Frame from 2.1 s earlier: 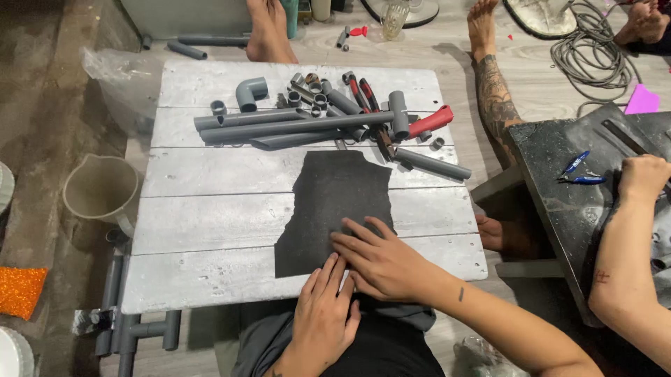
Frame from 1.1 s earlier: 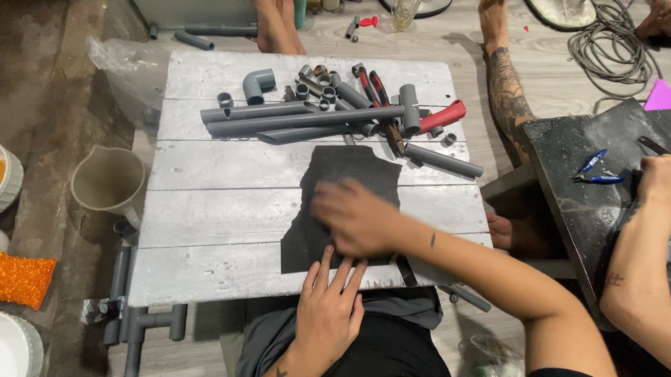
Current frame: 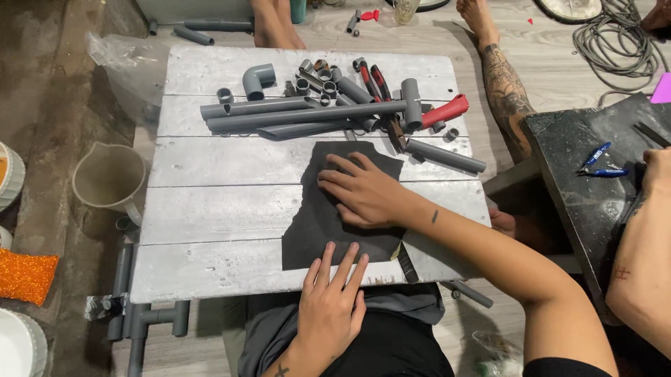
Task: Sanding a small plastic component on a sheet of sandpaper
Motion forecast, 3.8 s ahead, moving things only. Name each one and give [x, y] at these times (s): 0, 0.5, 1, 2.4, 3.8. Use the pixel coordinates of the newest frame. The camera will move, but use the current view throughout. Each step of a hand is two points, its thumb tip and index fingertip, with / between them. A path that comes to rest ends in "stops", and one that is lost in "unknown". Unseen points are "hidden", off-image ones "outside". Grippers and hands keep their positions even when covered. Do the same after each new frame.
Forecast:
small thin gray plastic ring: hidden hidden [320, 237] [364, 295] [334, 270]
left hand: [360, 292]/[368, 257] [360, 293]/[367, 257] [361, 292]/[366, 259] [357, 290]/[360, 287] [329, 264]/[332, 266]
right hand: [336, 207]/[320, 184] [336, 221]/[321, 196] [325, 240]/[327, 237] [378, 298]/[371, 284] [346, 274]/[340, 270]

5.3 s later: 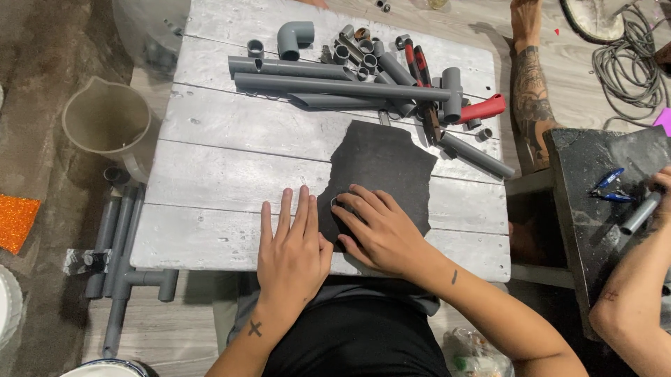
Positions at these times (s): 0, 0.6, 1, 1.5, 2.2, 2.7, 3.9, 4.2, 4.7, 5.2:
left hand: [317, 236]/[313, 197] [316, 235]/[313, 196] [332, 242]/[314, 196] [333, 241]/[316, 195] [334, 239]/[318, 196] [333, 237]/[334, 198] [332, 238]/[333, 195] [329, 239]/[330, 197] [345, 246]/[331, 198] [349, 244]/[337, 197]
right hand: [337, 235]/[335, 209] [340, 242]/[327, 209] [348, 235]/[336, 197] [350, 252]/[331, 217] [407, 221]/[401, 194] [381, 218]/[373, 192] [379, 195]/[377, 194] [377, 187]/[375, 192] [388, 229]/[385, 233] [401, 212]/[393, 213]

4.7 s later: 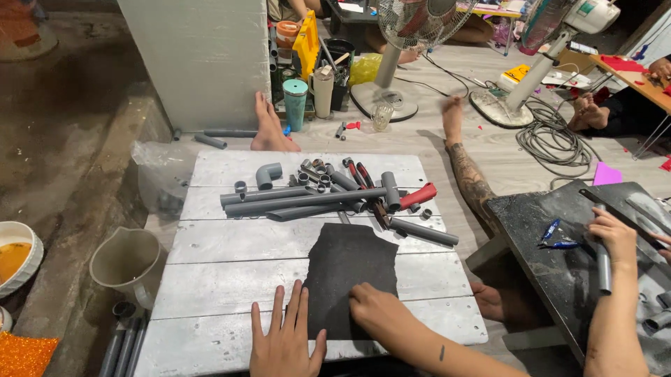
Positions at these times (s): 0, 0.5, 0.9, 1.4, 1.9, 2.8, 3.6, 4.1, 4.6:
torn black sandpaper sheet: [348, 281] [348, 281] [348, 281] [348, 281] [348, 281] [348, 281] [328, 271] stops
left hand: [325, 332]/[305, 288] [329, 330]/[311, 288] [329, 326]/[310, 288] [329, 324]/[310, 287] [328, 323]/[312, 286] [327, 321]/[309, 287] [289, 324]/[282, 317] outside/[313, 339] outside/[428, 356]
right hand: [365, 311]/[363, 315] [374, 293]/[367, 294] [354, 275]/[354, 273] [337, 297]/[337, 296] [345, 308]/[348, 308] [354, 301]/[356, 306] [354, 295]/[372, 290] [357, 317]/[301, 319] [525, 295]/[475, 252]

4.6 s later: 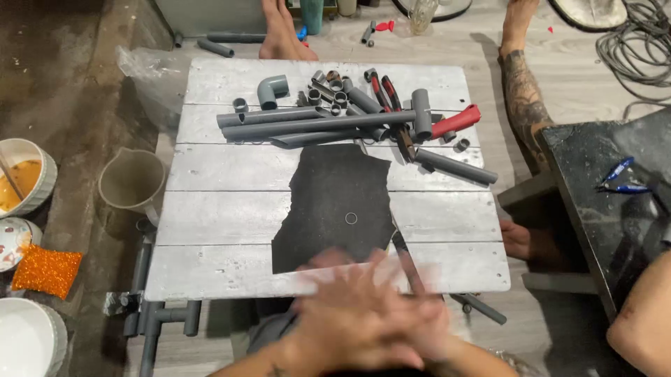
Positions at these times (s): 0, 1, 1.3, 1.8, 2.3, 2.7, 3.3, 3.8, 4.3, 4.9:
small thin gray plastic ring: [351, 219] [353, 212] [351, 212] [351, 212] [368, 210] [360, 214] [346, 221] [343, 223] [341, 227] [362, 215]
left hand: [419, 363]/[436, 308] [376, 303]/[385, 296] [378, 297]/[387, 294] [377, 295]/[379, 263] [371, 292]/[372, 257] [370, 293]/[370, 256] [370, 293]/[367, 258] [369, 292]/[362, 256] [370, 294]/[362, 262] [371, 295]/[363, 252]
right hand: [580, 262]/[522, 202] [359, 236]/[353, 220] [357, 238]/[353, 224] [359, 232]/[352, 221] [371, 224]/[367, 216] [368, 231]/[362, 216] [362, 238]/[355, 223] [355, 244]/[348, 230] [353, 246]/[344, 229] [363, 237]/[359, 224]

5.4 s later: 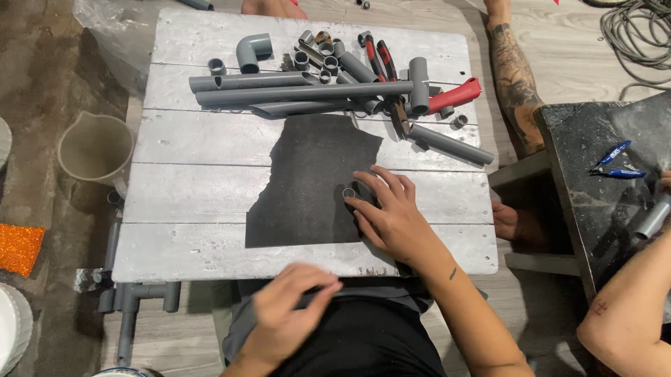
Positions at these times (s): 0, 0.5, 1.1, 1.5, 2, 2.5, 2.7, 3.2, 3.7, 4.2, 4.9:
small thin gray plastic ring: [349, 194] [342, 193] [342, 200] [343, 201] [344, 209] [346, 218] [343, 218] [336, 220] [328, 222] [320, 224] [315, 215]
left hand: [337, 290]/[331, 285] [217, 355]/[228, 349] [347, 272]/[349, 248] [349, 273]/[346, 238] stops
right hand: [357, 210]/[349, 200] [360, 207]/[349, 201] [354, 202]/[353, 203] [356, 202]/[354, 205] [354, 200]/[350, 199] [359, 216]/[359, 204] [359, 217]/[361, 212] [356, 220]/[360, 217] [355, 222]/[356, 214] [351, 242]/[344, 227] [349, 215]/[337, 202]

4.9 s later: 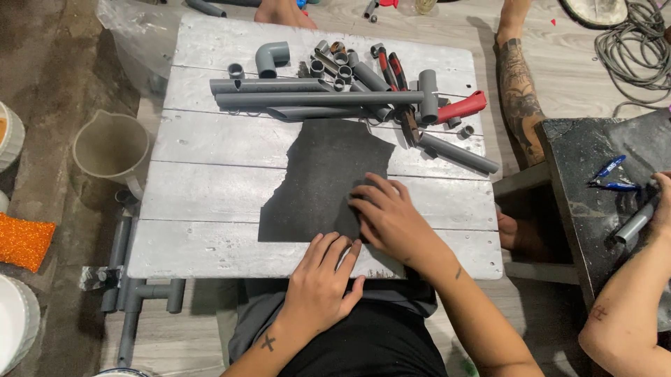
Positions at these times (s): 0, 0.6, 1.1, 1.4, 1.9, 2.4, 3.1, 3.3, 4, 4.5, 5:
small thin gray plastic ring: [358, 206] [353, 199] [353, 199] [353, 199] hidden hidden [332, 201] hidden hidden hidden hidden
right hand: [361, 217]/[350, 204] [371, 217]/[358, 204] [370, 222]/[357, 199] [387, 216]/[377, 196] [381, 222]/[368, 223] [372, 210]/[365, 209] [360, 211]/[337, 199] [365, 216]/[353, 219] [347, 216]/[340, 215] [356, 220]/[350, 224] [357, 227]/[356, 228]

